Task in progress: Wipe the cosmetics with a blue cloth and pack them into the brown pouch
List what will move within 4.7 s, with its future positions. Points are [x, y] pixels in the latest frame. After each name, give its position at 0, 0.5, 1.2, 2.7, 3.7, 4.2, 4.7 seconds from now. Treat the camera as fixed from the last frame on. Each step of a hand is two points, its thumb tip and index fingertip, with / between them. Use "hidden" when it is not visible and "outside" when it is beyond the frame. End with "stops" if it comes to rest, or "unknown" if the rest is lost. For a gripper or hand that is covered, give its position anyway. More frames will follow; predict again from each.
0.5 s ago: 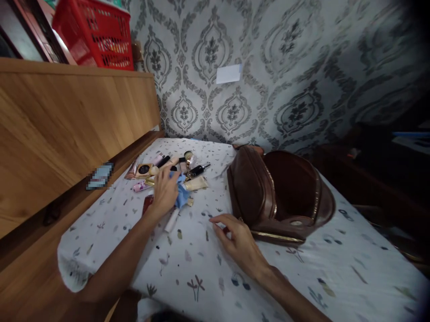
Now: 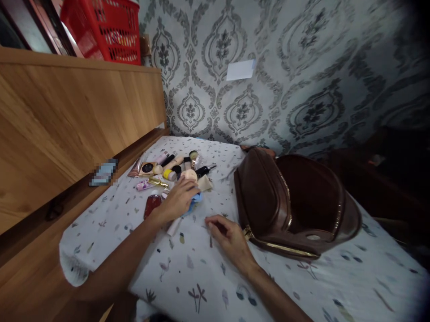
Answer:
blue cloth: [195, 200] [198, 200] [182, 196] [175, 190] [174, 188] [195, 193] [204, 217]
beige jar with navy lid: [189, 177] [205, 181] stops
left hand: [190, 195]/[201, 194] [192, 198]/[200, 197] [183, 179]/[183, 164] [171, 179]/[175, 168] [178, 177]/[177, 169] [196, 189]/[200, 178] [210, 212]/[211, 212]
right hand: [210, 222]/[204, 225] [210, 223]/[204, 226] [210, 224]/[204, 226] [210, 224]/[204, 226] [202, 226]/[197, 209] [206, 222]/[203, 204] [209, 222]/[209, 206]

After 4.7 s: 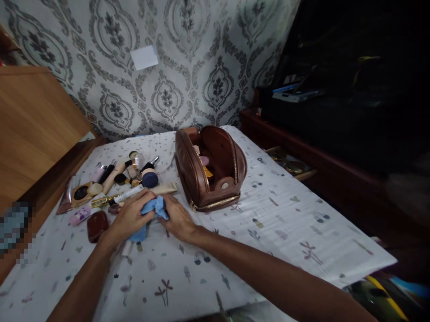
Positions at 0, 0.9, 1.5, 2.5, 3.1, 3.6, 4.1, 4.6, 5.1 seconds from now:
blue cloth: [149, 215] [140, 232] [143, 239] [152, 226] [147, 230] [150, 222] [146, 232] [145, 237] [141, 244]
small bottle with yellow cap: hidden [159, 211] [161, 209] [165, 204] [161, 201] stops
left hand: [153, 207]/[155, 207] [157, 205]/[164, 200] [167, 214]/[165, 194] [166, 207]/[163, 194] [166, 211]/[165, 191] [166, 211]/[163, 193] [166, 211]/[161, 196] [155, 200]/[158, 191] [154, 197]/[157, 205]
right hand: [159, 215]/[154, 202] [160, 221]/[159, 207] [163, 217]/[159, 206] [160, 213]/[161, 200] [161, 201]/[161, 193] [162, 199]/[164, 200] [159, 200]/[161, 203] [157, 208]/[159, 191] [162, 209]/[152, 194]

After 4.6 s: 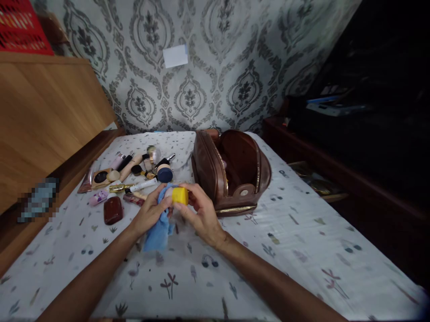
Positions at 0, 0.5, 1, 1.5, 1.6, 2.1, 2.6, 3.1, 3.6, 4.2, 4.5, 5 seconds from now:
blue cloth: [159, 229] [156, 235] [199, 221] [203, 179] stops
small bottle with yellow cap: [177, 196] [179, 197] [238, 165] [246, 156] [236, 156] hidden hidden hidden hidden [219, 168] stops
left hand: [173, 195]/[173, 187] [175, 192]/[173, 200] [214, 194]/[217, 195] [200, 190]/[225, 184] [199, 191]/[225, 184] [204, 192]/[226, 183] stops
right hand: [175, 203]/[177, 187] [180, 205]/[172, 189] [233, 175]/[239, 150] [240, 161]/[238, 143] [230, 163]/[226, 151] unknown

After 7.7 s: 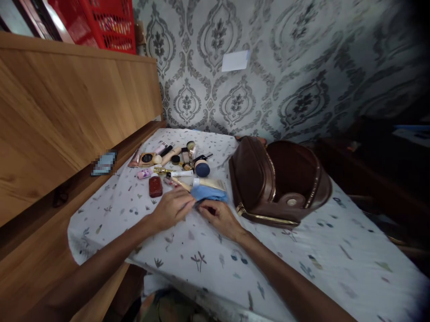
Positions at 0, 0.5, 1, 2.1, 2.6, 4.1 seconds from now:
blue cloth: [208, 194] [206, 195] [210, 197] [208, 193] [209, 194] [205, 210]
beige jar with navy lid: [202, 168] [202, 169] [214, 169] [209, 168] stops
left hand: [194, 201]/[195, 208] [197, 177]/[202, 172] [213, 180]/[219, 174] [196, 160]/[202, 160] [203, 165]/[207, 162] [209, 206]/[211, 206]
right hand: [200, 208]/[198, 215] [202, 208]/[203, 216] [203, 207]/[205, 217] [205, 200]/[204, 213] [212, 201]/[206, 204] [216, 196]/[215, 186]

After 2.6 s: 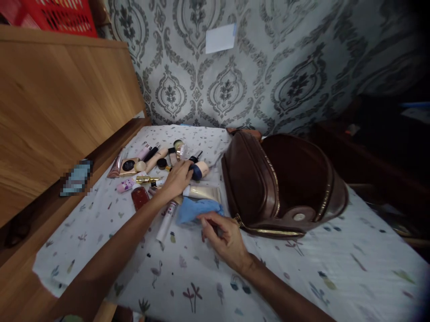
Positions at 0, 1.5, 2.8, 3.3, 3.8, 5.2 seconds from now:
blue cloth: [198, 210] [195, 228] [190, 204] [182, 202] [176, 198] [180, 210]
cream tube with white cap: [203, 192] [201, 200] [201, 215] [195, 225] [193, 217] [201, 214]
left hand: [191, 170]/[195, 166] [199, 223]/[202, 221] [191, 198]/[191, 192] [177, 181]/[174, 201] [173, 180]/[178, 190] [183, 190]/[179, 201]
right hand: [202, 220]/[195, 223] [206, 211]/[205, 198] [200, 222]/[192, 219] [197, 227]/[192, 217] [201, 218]/[194, 212] [193, 223]/[194, 209]

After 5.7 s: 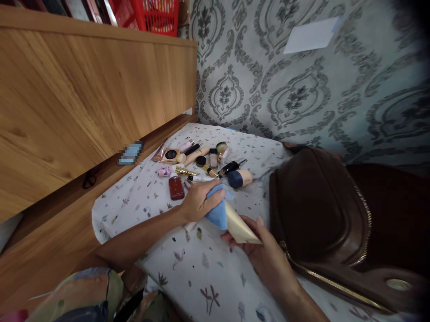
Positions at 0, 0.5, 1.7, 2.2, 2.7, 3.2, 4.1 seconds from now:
blue cloth: [218, 208] [219, 205] [222, 203] [219, 199] [216, 197] [219, 204] [223, 218]
cream tube with white cap: [239, 226] [234, 224] [239, 226] [234, 219] [231, 218] [240, 205] [244, 209]
left hand: [225, 189]/[216, 198] [224, 188]/[218, 197] [225, 187]/[219, 198] [221, 182]/[217, 191] [216, 179]/[211, 191] unknown
right hand: [253, 214]/[226, 219] [232, 227]/[232, 212] [258, 218]/[234, 221] [230, 229]/[236, 211] [232, 231]/[229, 226] [245, 225]/[230, 229] [239, 223]/[238, 235]

